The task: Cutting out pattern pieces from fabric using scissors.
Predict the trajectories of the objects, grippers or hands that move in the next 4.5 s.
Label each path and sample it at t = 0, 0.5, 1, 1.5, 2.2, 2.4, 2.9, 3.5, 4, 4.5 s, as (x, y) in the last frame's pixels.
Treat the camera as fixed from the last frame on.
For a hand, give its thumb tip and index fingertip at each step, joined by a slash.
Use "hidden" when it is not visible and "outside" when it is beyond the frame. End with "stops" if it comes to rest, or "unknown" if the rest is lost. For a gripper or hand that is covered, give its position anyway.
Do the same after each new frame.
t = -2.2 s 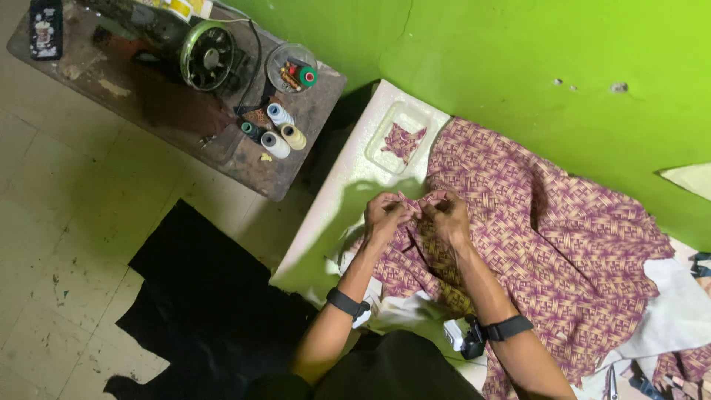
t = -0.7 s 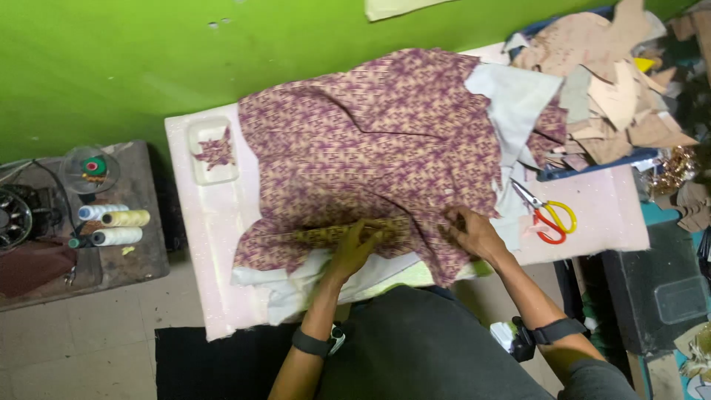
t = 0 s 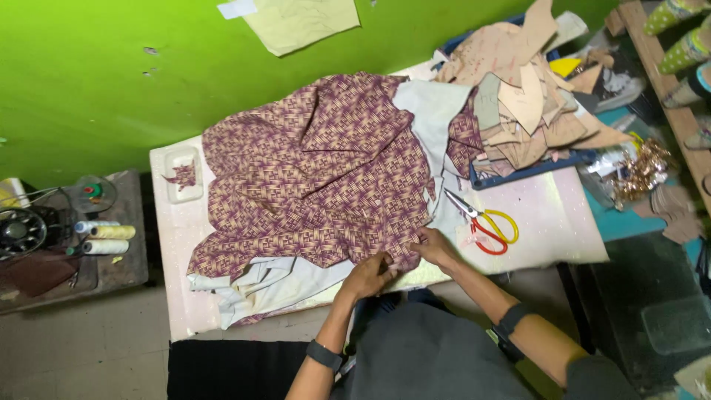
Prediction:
purple and tan patterned fabric: (317, 178) (317, 178) (319, 181) (340, 186) (334, 195) (333, 200) (331, 194) (322, 193) (321, 188) (323, 186)
small pink pattern template: (467, 237) (467, 237) (467, 237) (472, 258) (417, 271) (400, 270) (389, 296) (368, 243) (339, 229) (397, 214)
left hand: (395, 273)/(386, 261) (385, 246)/(379, 222) (370, 252)/(370, 240) (393, 277)/(389, 269) (400, 297)/(386, 296) (405, 292)/(425, 315) (380, 253)/(386, 243) (374, 257)/(378, 255) (370, 261)/(371, 253) (344, 258)/(347, 255)
right hand: (409, 246)/(413, 236) (401, 223)/(406, 203) (467, 256)/(464, 250) (458, 267)/(462, 262) (416, 277)/(420, 277) (405, 273)/(407, 274) (410, 294)/(407, 289) (423, 236)/(414, 229) (383, 232)/(385, 239) (409, 231)/(421, 220)

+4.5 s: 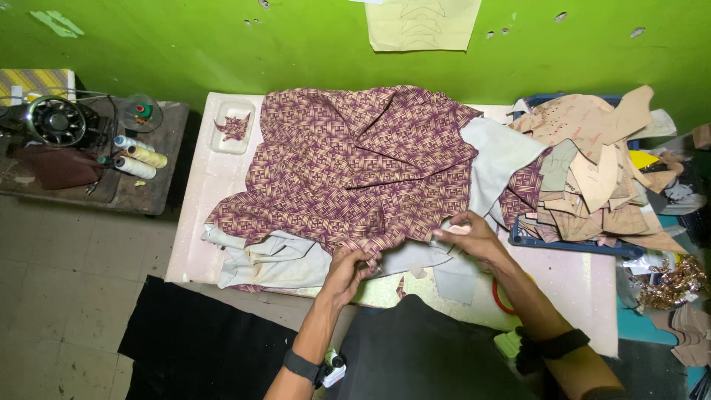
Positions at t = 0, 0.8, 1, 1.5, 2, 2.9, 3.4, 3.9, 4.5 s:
purple and tan patterned fabric: (355, 170) (357, 169) (355, 169) (360, 173) (371, 174) stops
small pink pattern template: (455, 229) (466, 213) (479, 208) (444, 254) (482, 240) (445, 246) (450, 236) (432, 247) (429, 245)
left hand: (367, 251)/(370, 249) (360, 237)/(374, 235) (366, 240)/(374, 234) (380, 222)/(403, 217) (419, 238)/(436, 233) (415, 239)/(435, 240) (409, 239)/(429, 237) (408, 236)/(429, 237) (416, 242)/(423, 240)
right hand: (438, 233)/(450, 223) (451, 216)/(450, 211) (459, 210)/(461, 206) (436, 263)/(428, 247) (465, 246)/(465, 229) (453, 248)/(452, 238) (456, 245)/(459, 238) (448, 257)/(446, 243) (463, 241)/(468, 240)

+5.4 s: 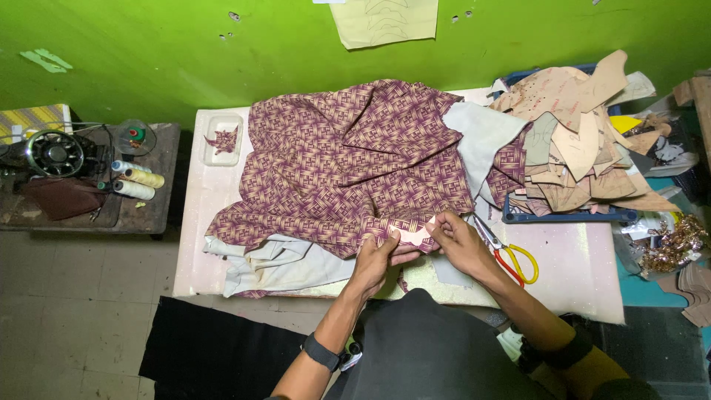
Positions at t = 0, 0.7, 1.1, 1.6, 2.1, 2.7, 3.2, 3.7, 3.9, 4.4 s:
left hand: (396, 230)/(408, 231) (401, 236)/(400, 235) (403, 236)/(400, 239) (399, 232)/(397, 222) (404, 236)/(391, 221) (404, 238)/(378, 215) (402, 238)/(379, 217) (403, 244)/(380, 225) (403, 245)/(379, 236) (406, 243)/(408, 231)
right hand: (428, 227)/(431, 231) (429, 239)/(424, 221) (424, 232)/(429, 221) (426, 228)/(431, 209) (421, 232)/(423, 218) (424, 227)/(427, 216) stops

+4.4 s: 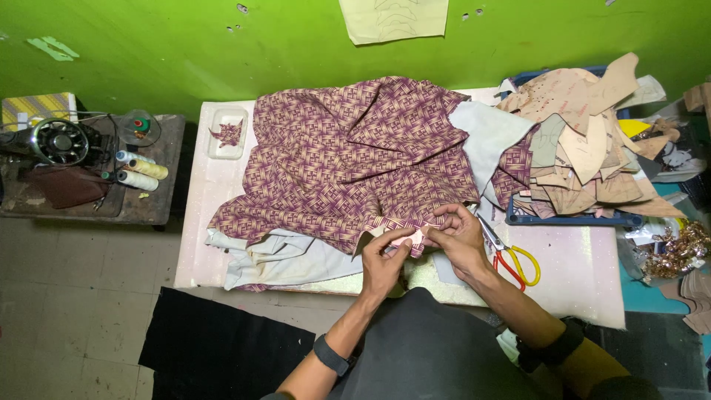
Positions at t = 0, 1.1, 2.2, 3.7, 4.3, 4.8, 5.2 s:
purple and tan patterned fabric: (353, 164) (351, 163) (352, 163) (352, 162) (338, 156) (341, 155) (347, 154)
small pink pattern template: (409, 237) (408, 236) (407, 237) (405, 224) (411, 179) (408, 184) (410, 185)
scissors with red and yellow handles: (508, 252) (508, 252) (508, 252) (506, 258) (473, 267) (439, 268) (436, 262)
left hand: (407, 241)/(409, 229) (409, 242)/(416, 227) (406, 243)/(415, 226) (405, 231)/(410, 210) (413, 189)/(409, 164) (411, 194)/(406, 170) (410, 195)/(406, 171)
right hand: (426, 228)/(433, 212) (433, 224)/(439, 211) (441, 229)/(449, 213) (501, 268)/(524, 268) (486, 265)/(452, 271) (441, 262)/(422, 280) (433, 257)/(419, 272)

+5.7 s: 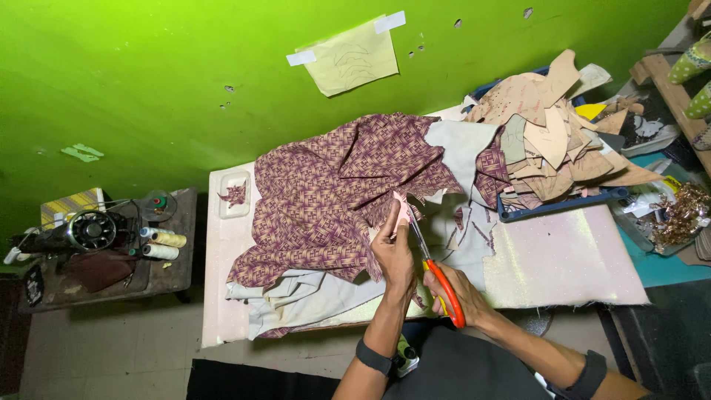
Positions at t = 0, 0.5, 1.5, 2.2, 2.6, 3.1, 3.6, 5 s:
purple and tan patterned fabric: (337, 196) (335, 196) (335, 197) (333, 197) (332, 196) (331, 198) (335, 198) (323, 211)
small pink pattern template: (401, 211) (402, 211) (401, 212) (401, 214) (401, 213) (397, 212) (398, 212) (366, 272)
scissors with red and yellow handles: (434, 272) (434, 273) (435, 272) (436, 268) (433, 269) (430, 269) (434, 264) (472, 296)
left hand: (403, 221)/(395, 201) (406, 220)/(396, 202) (405, 221)/(395, 201) (407, 225)/(399, 204) (408, 224)/(399, 203) (404, 222)/(392, 202) (402, 223)/(393, 202) (353, 286)/(369, 264)
right hand: (426, 274)/(429, 285) (425, 274)/(429, 286) (427, 273)/(434, 286) (428, 270)/(433, 280) (426, 271)/(429, 279) (424, 271)/(424, 281) (431, 266)/(427, 278) (498, 320)/(467, 285)

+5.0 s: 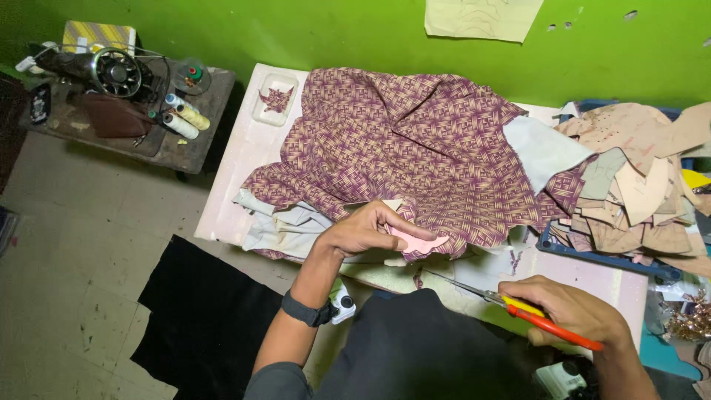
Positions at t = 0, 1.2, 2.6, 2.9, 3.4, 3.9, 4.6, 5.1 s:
purple and tan patterned fabric: (400, 158) (383, 152) stops
scissors with red and yellow handles: (511, 306) (491, 281) (489, 279) (489, 280) (488, 279) (490, 281) (489, 279) (485, 278)
right hand: (530, 340)/(503, 289) (509, 300)/(503, 291) (510, 301)/(503, 282) (517, 304)/(505, 281) (517, 296)/(500, 293) (489, 296)/(500, 299) (501, 297)/(490, 297) (503, 298)/(486, 295)

